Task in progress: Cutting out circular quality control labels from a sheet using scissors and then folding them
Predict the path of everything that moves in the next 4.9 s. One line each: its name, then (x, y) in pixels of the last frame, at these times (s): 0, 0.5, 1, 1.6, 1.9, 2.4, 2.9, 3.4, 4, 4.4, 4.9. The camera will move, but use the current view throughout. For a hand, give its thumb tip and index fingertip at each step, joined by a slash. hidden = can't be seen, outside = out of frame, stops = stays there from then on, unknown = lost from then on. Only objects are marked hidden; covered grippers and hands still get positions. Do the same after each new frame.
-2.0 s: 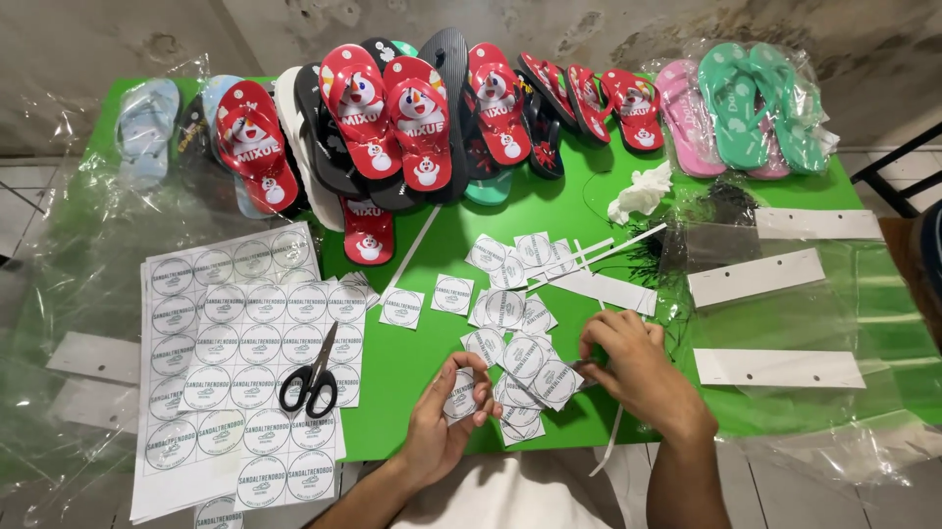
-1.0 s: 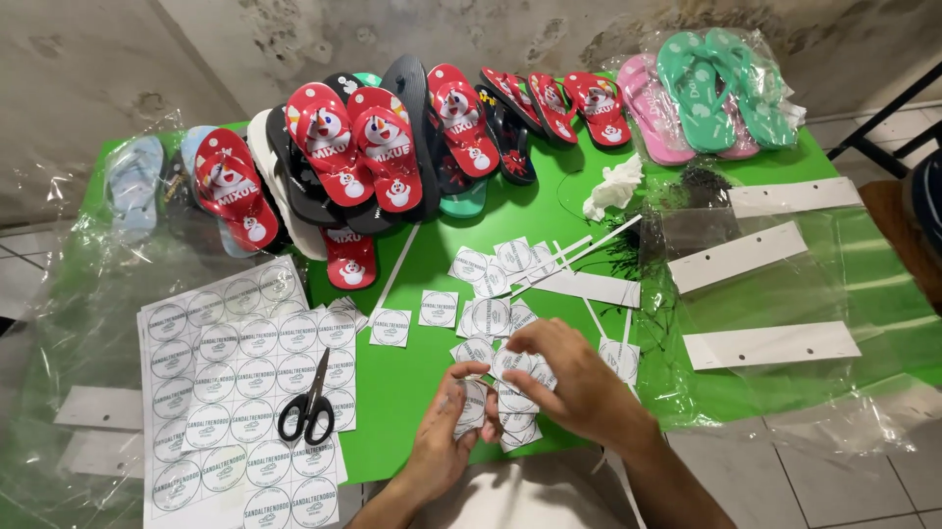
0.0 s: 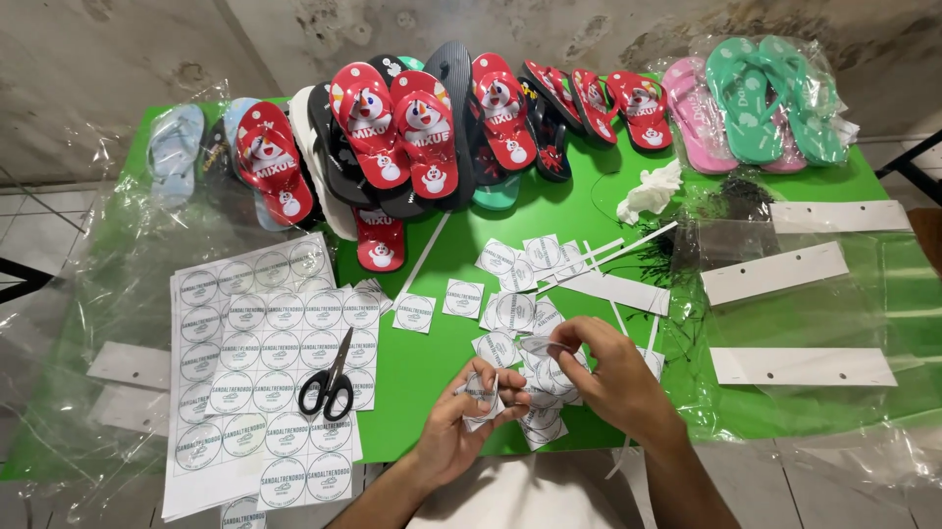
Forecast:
stack of cut paper labels: (478, 400) (485, 412) (483, 415) (480, 399) (477, 405) (471, 391) (457, 394) (449, 393) (391, 408) (389, 408) (398, 404)
square white printed label: hidden hidden hidden hidden hidden (413, 356) (413, 356) (413, 356) (412, 358) (436, 371) (460, 434)
square white printed label: hidden hidden hidden (553, 370) (553, 371) (517, 398) (463, 393) hidden hidden hidden hidden
left hand: (486, 414)/(486, 391) (478, 380)/(505, 386) (466, 363)/(508, 374) (474, 365)/(490, 368) (471, 364)/(482, 393) (459, 360)/(485, 363) (425, 368)/(467, 361) (454, 377)/(459, 366) (385, 391)/(396, 391) (383, 395)/(388, 396) (393, 387)/(401, 387)
right hand: (554, 354)/(549, 348) (482, 409)/(483, 383) (476, 451)/(487, 415) (551, 382)/(549, 351) (558, 378)/(559, 351) (525, 404)/(524, 374) (470, 403)/(466, 384) (468, 423)/(455, 391) (441, 429)/(424, 396) (447, 432)/(428, 398) (459, 454)/(459, 448)

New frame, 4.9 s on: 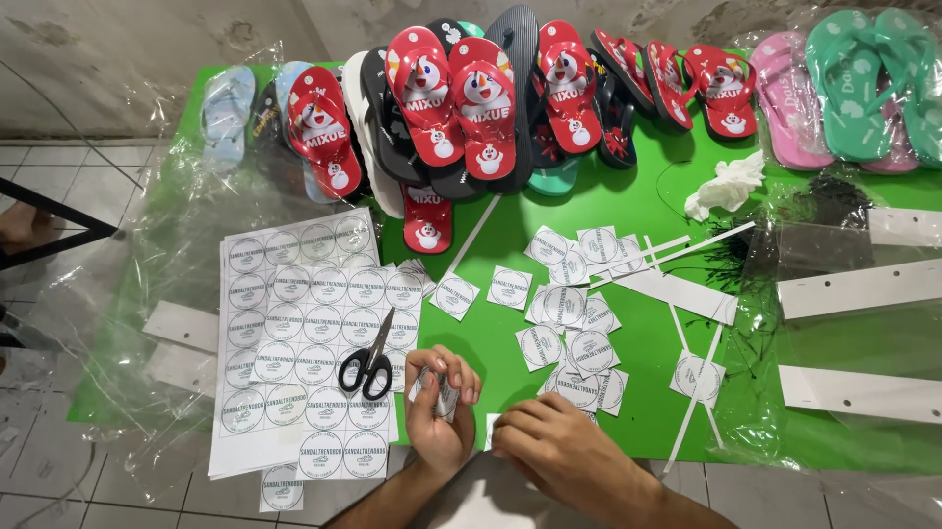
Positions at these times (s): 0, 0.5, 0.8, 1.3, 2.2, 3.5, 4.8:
stack of cut paper labels: (437, 394) (470, 389) (490, 385) (488, 378) (490, 394) (504, 405) (513, 393)
square white printed label: (499, 431) (516, 401) (496, 379) hidden hidden hidden hidden
left hand: (434, 376)/(442, 376) (466, 373)/(486, 372) (491, 382)/(513, 356) (482, 387)/(510, 348) (466, 387)/(504, 341) (500, 384)/(528, 391) (494, 382)/(535, 367)
right hand: (496, 450)/(497, 444) (503, 399)/(497, 381) (501, 384)/(512, 386) (487, 400)/(497, 377) (486, 411)/(494, 409) (577, 372)/(596, 322) (496, 419)/(520, 381)

